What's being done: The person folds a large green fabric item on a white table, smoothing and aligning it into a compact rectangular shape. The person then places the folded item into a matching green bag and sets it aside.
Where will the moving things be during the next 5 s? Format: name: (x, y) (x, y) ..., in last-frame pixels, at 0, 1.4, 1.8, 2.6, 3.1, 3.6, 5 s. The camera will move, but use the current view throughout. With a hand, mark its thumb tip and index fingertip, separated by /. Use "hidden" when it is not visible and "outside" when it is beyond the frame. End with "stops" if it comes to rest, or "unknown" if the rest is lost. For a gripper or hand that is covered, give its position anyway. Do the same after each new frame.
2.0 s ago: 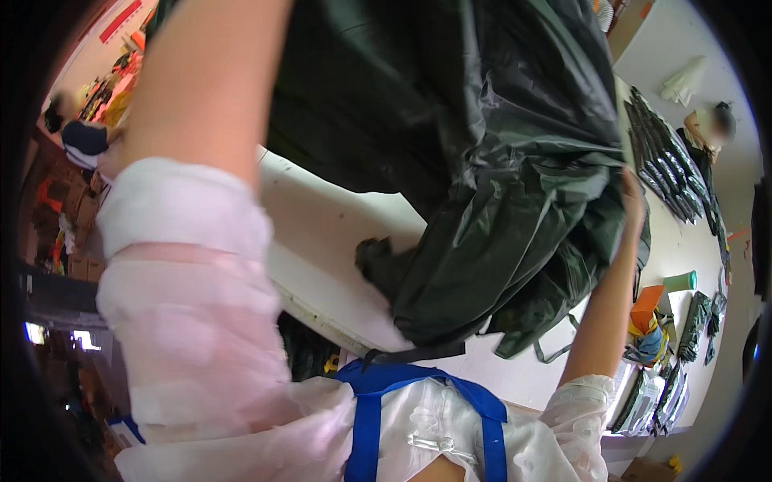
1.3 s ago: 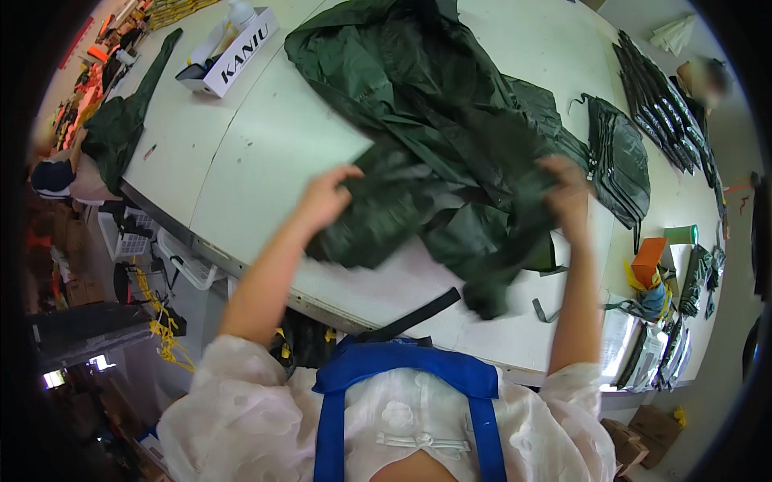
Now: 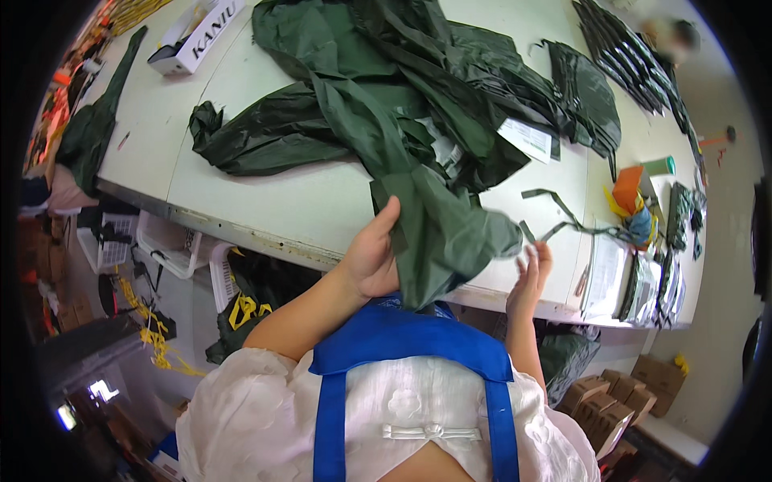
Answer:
dark green raincoat: (380, 102) (430, 157) (407, 151) (426, 170) (423, 172) (425, 182) (436, 201)
left hand: (392, 198)/(443, 202) (447, 305)/(456, 293) (425, 314)/(434, 303) (433, 309)/(413, 304) (494, 276)/(491, 285) (467, 318)/(459, 306) (440, 313)/(431, 308)
right hand: (536, 256)/(540, 242) (520, 281)/(519, 247) (525, 160)/(526, 154) (571, 249)/(574, 233) (552, 272)/(545, 267) (554, 235)/(554, 231) (513, 318)/(515, 304)

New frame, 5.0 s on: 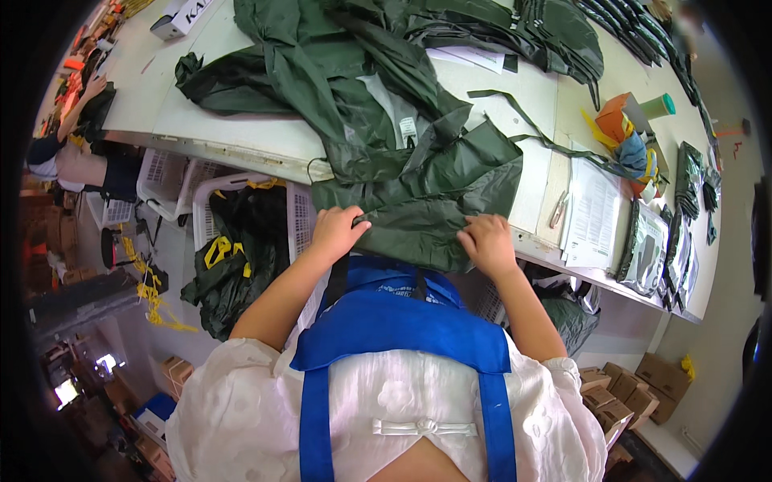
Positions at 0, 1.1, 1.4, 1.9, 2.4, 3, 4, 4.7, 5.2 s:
dark green raincoat: (356, 96) (331, 62) (327, 57) (322, 55) (323, 55) (326, 52) (328, 52) (325, 51) (324, 39)
left hand: (367, 222)/(359, 217) (336, 192)/(328, 188) (335, 181)/(317, 172) (368, 196)/(364, 156) (396, 166)/(405, 143) (370, 146)/(365, 122) (397, 171)/(401, 159) (384, 183)/(385, 178) (391, 174)/(388, 162)
right hand: (461, 240)/(464, 223) (398, 170)/(399, 130) (397, 196)/(397, 160) (382, 115)/(381, 107) (453, 99)/(476, 77) (431, 168)/(394, 149) (421, 159)/(436, 149) (446, 104)/(444, 92) (408, 161)/(404, 157)

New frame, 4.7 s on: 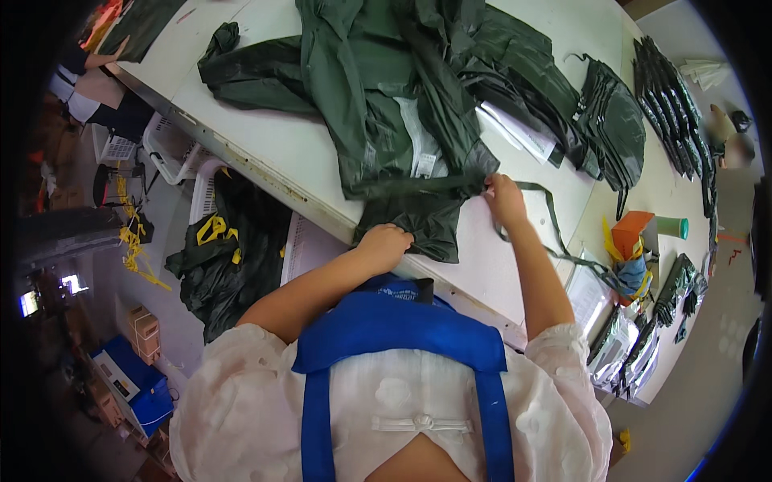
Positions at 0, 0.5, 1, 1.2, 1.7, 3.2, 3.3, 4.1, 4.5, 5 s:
dark green raincoat: (386, 84) (389, 72) (382, 68) (383, 72) (383, 73) (383, 76) (384, 76) (384, 81) (376, 95) (371, 105)
left hand: (404, 248)/(405, 243) (414, 244)/(414, 231) (400, 223)/(411, 202) (402, 212)/(408, 195) (399, 201)/(404, 189) (383, 203)/(392, 194) (383, 203)/(392, 194) (378, 209)/(377, 203) (418, 237)/(422, 223) (431, 244)/(433, 235)
right hand: (486, 187)/(490, 174) (433, 236)/(431, 230) (425, 219)/(431, 202) (430, 213)/(439, 191) (437, 201)/(450, 188) (465, 214)/(465, 203) (467, 213)/(467, 205) (454, 227)/(456, 214) (437, 233)/(439, 221) (457, 232)/(452, 229)

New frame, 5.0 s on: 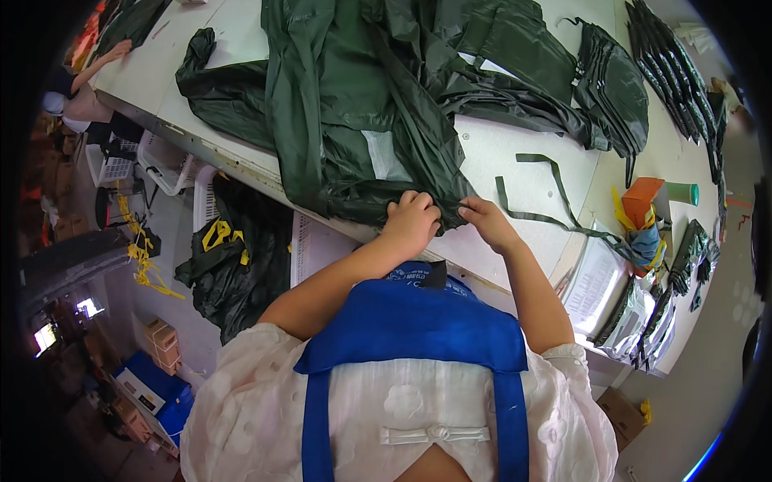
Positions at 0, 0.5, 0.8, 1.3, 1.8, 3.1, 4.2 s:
dark green raincoat: (356, 90) (353, 92) (352, 95) (358, 97) (370, 96) (380, 85) (441, 83)
small thread snips: (558, 287) (558, 287) (558, 287) (558, 287) (558, 287) hidden (581, 272)
left hand: (434, 228)/(436, 218) (443, 232)/(438, 220) (439, 227)/(435, 223) (413, 213)/(409, 213) (359, 210)/(349, 182) (245, 133)/(245, 121) (351, 121)/(355, 123)
right hand: (460, 212)/(455, 210) (462, 209)/(460, 201) (453, 228)/(455, 220) (468, 226)/(471, 220) (432, 226)/(438, 188) (384, 193)/(376, 174) (570, 267)/(577, 270)

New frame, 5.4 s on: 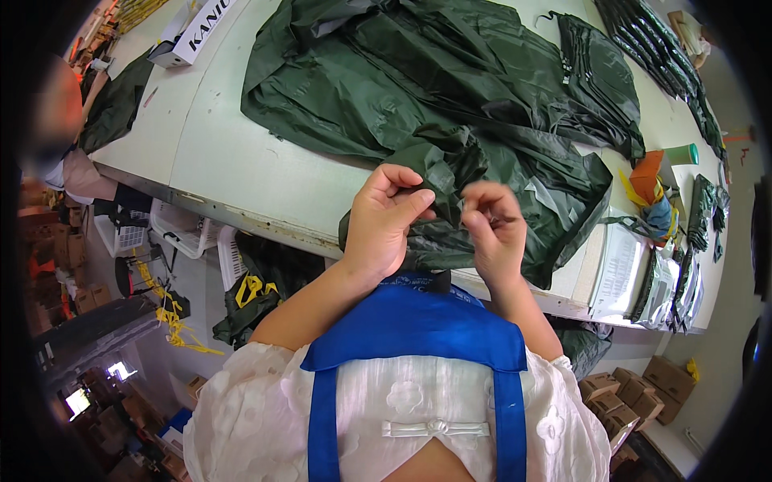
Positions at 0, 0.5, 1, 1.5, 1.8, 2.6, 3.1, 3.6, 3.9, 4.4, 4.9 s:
dark green raincoat: (422, 114) (422, 117) (418, 112) (404, 109) (400, 93) (391, 101) (424, 126) (411, 143) (369, 154) (385, 132) (380, 147)
small thread snips: (464, 207) (456, 206) (492, 204) (531, 181) (564, 104) (528, 131) (469, 197) (530, 289) (542, 199) (520, 132) (532, 135)
left hand: (425, 194)/(415, 177) (423, 204)/(413, 187) (415, 213)/(406, 158) (422, 188)/(435, 180) (408, 177)/(415, 172) (311, 206)/(308, 220) (269, 179)/(263, 152) (290, 139)/(266, 136) (214, 205)/(201, 196) (264, 85)/(262, 91) (350, 132)/(351, 121)
right hand: (474, 206)/(474, 201) (460, 218)/(475, 195) (477, 210)/(475, 194) (483, 187)/(472, 182) (550, 122)/(513, 125) (467, 173)/(473, 165) (472, 203)/(476, 190) (521, 302)/(531, 304) (543, 210)/(545, 199) (534, 144)/(530, 139) (530, 153)/(528, 156)

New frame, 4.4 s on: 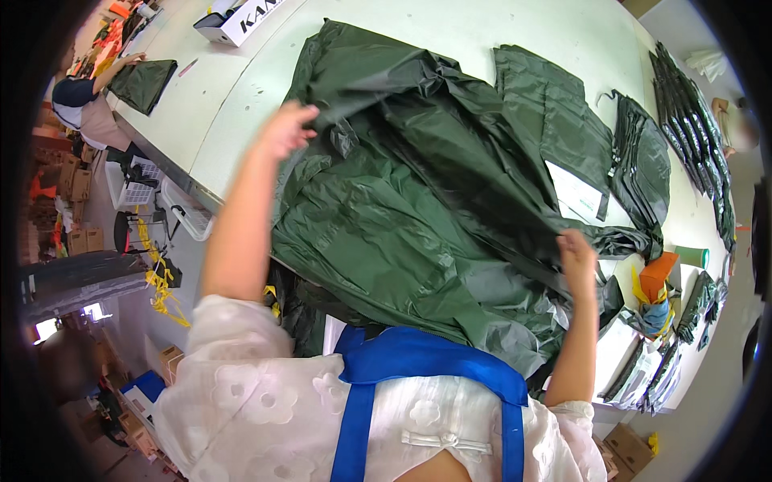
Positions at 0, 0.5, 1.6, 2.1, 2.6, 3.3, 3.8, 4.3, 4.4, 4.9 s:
dark green raincoat: (428, 199) (418, 208) (397, 216) (399, 218) (403, 219) (408, 225) (419, 232) (448, 229) (446, 219) (459, 222)
small thread snips: (560, 236) (568, 244) (454, 206) (456, 212) (513, 160) (512, 260) (551, 283) hidden hidden hidden
left hand: (306, 105)/(302, 109) (395, 198)/(398, 186) (377, 244)/(363, 215) (369, 252)/(352, 217) (353, 258)/(337, 223) (373, 256)/(346, 220) (373, 248)/(361, 216) (359, 134)/(359, 103) (355, 156)/(360, 123) (502, 234)/(477, 145)
right hand: (566, 241)/(564, 235) (560, 249)/(558, 251) (453, 208)/(456, 193) (460, 222)/(467, 206) (507, 158)/(506, 152) (506, 257)/(503, 250) (529, 279)/(529, 276) (593, 202)/(592, 183) (616, 216)/(619, 206) (566, 238)/(569, 212)

